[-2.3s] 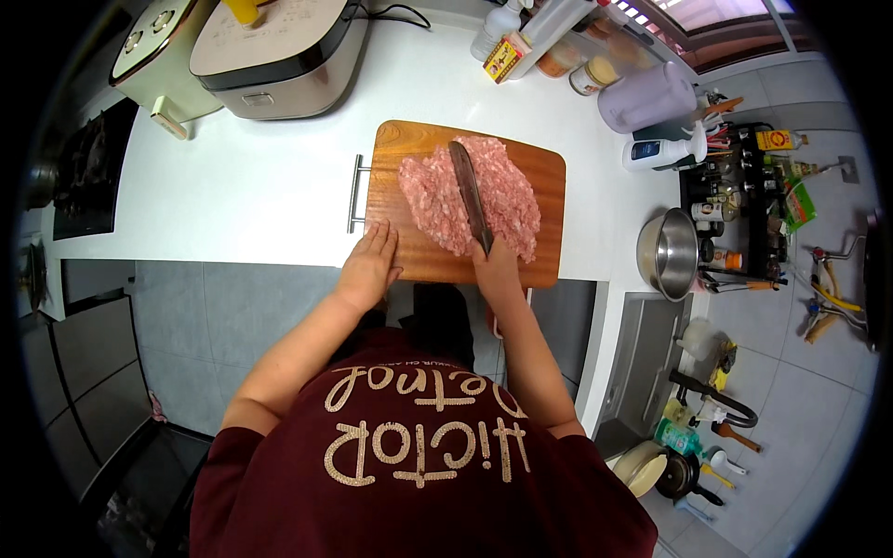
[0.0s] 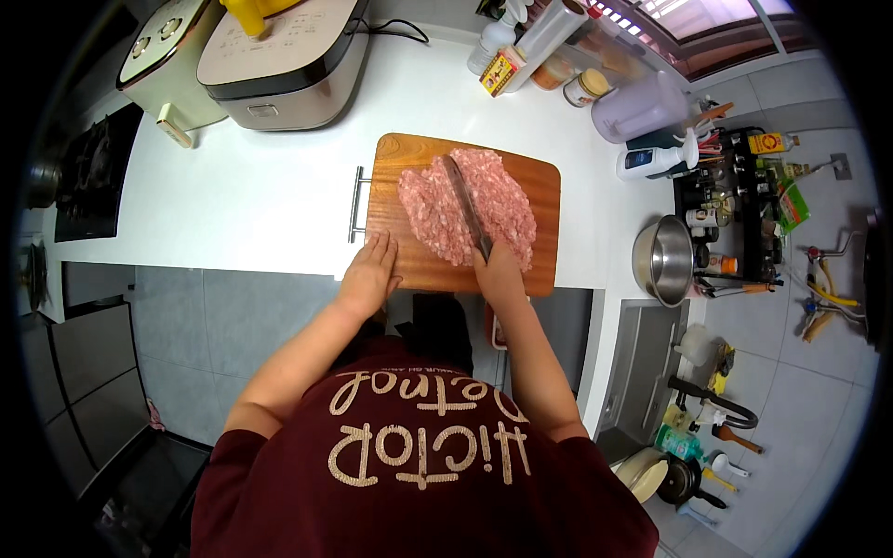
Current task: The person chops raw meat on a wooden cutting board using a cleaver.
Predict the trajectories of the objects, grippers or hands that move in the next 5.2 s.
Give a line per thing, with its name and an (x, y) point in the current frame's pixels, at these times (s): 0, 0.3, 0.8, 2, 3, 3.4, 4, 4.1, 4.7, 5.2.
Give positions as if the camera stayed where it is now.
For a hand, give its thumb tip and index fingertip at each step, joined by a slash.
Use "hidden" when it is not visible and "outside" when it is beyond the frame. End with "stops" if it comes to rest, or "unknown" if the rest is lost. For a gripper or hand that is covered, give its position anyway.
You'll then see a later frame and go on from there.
steel cleaver: (466, 206) (470, 207) (498, 183) (399, 230) (478, 212) (488, 219) (476, 215) (484, 194) (497, 199) (486, 209)
right hand: (476, 249)/(491, 249) (481, 247)/(495, 246) (492, 241)/(504, 239) (418, 284)/(434, 278) (485, 267)/(499, 259) (492, 264)/(504, 260) (487, 259)/(500, 259) (488, 257)/(503, 256) stops

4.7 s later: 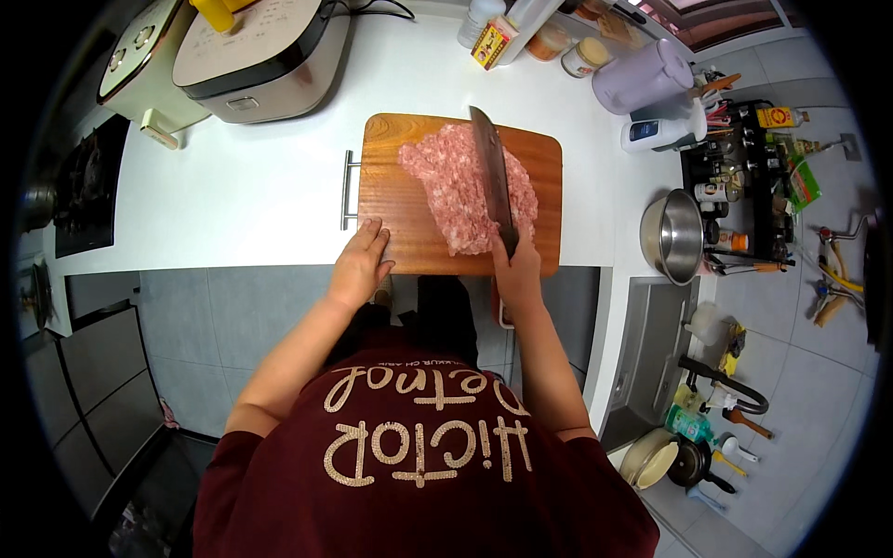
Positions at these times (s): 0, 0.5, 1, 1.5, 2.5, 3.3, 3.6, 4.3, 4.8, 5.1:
steel cleaver: (494, 176) (482, 186) (496, 196) (485, 264) (531, 158) (466, 198) (465, 200) (485, 180) (474, 195) (468, 192)
right hand: (492, 239)/(506, 237) (494, 239)/(506, 236) (504, 242)/(516, 233) (480, 276)/(495, 269) (520, 232)/(532, 227) (475, 245)/(491, 243) (474, 245)/(490, 243) (484, 244)/(499, 244) (482, 242)/(495, 240) (476, 239)/(490, 235)

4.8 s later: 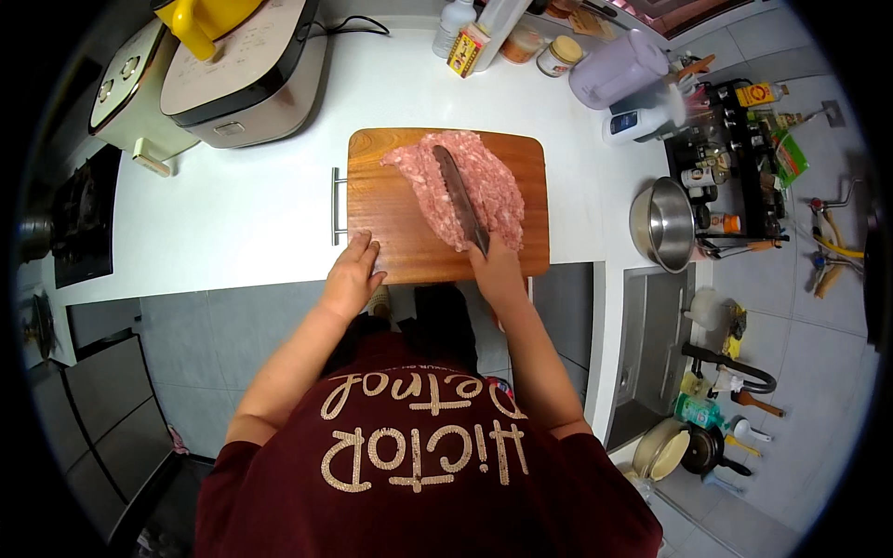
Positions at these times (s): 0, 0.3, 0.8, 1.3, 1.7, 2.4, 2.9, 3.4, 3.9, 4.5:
steel cleaver: (459, 197) (453, 195) (450, 200) (501, 184) (476, 196) (449, 192) (373, 185) (470, 197) (478, 184) (500, 179)
right hand: (470, 243)/(483, 240) (464, 240)/(478, 235) (464, 247)/(479, 245) (493, 242)/(504, 242) (480, 240)/(493, 237) (455, 244)/(468, 241) (380, 237)/(395, 230) (479, 236)/(462, 245) (489, 224)/(493, 218) (498, 226)/(501, 224)

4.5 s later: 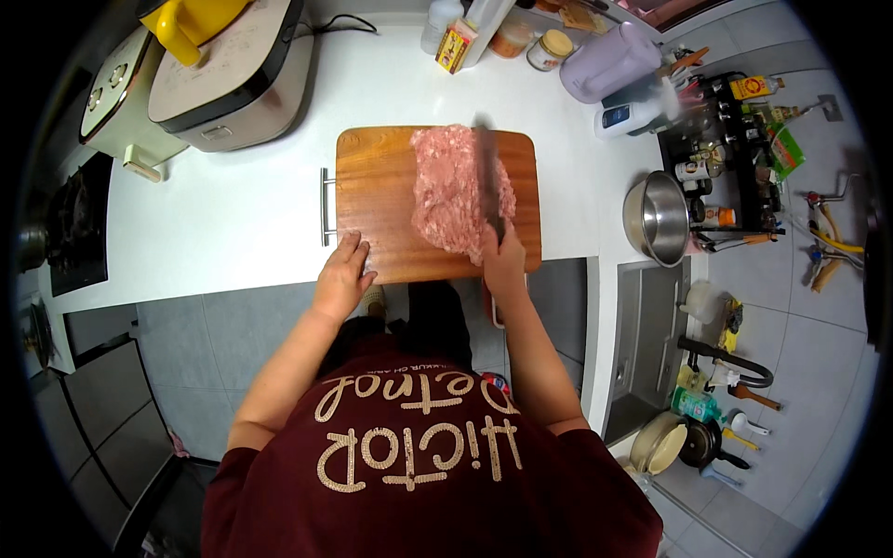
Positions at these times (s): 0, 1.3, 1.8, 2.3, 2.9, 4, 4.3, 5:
steel cleaver: (488, 179) (433, 201) (449, 199) (420, 210) (419, 228) (470, 161) (479, 160) (529, 168)
right hand: (488, 226)/(491, 224) (450, 247)/(462, 245) (460, 246)/(470, 246) (440, 266)/(453, 265) (441, 274)/(456, 270) (471, 233)/(478, 228) (480, 231)/(485, 226) (552, 193)/(551, 210)

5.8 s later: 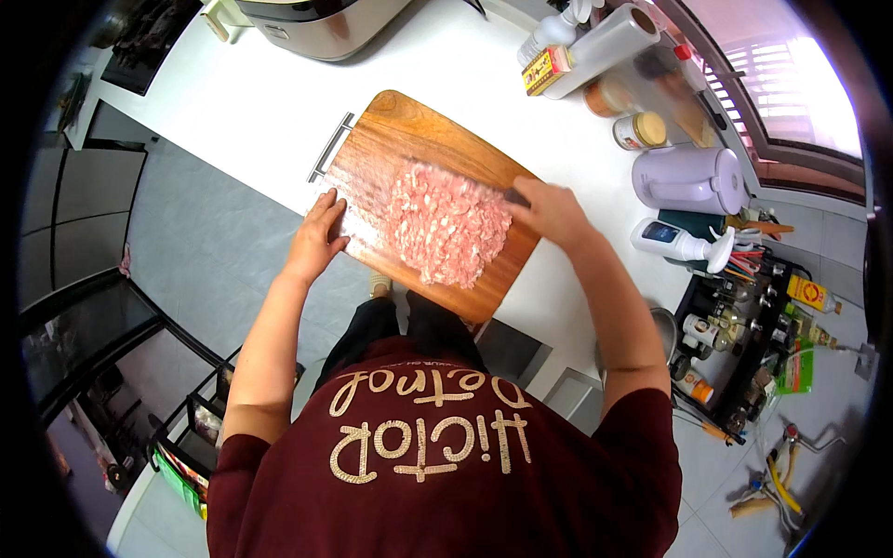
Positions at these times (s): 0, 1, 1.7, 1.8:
steel cleaver: (467, 183) (513, 179) (500, 220) (503, 219)
left hand: (343, 241)/(343, 201) (368, 245)/(357, 201) (369, 248)/(378, 216) (369, 249)/(381, 218)
right hand: (505, 209)/(519, 197) (494, 261)/(503, 257) (502, 268)/(511, 268) (500, 268)/(509, 269)

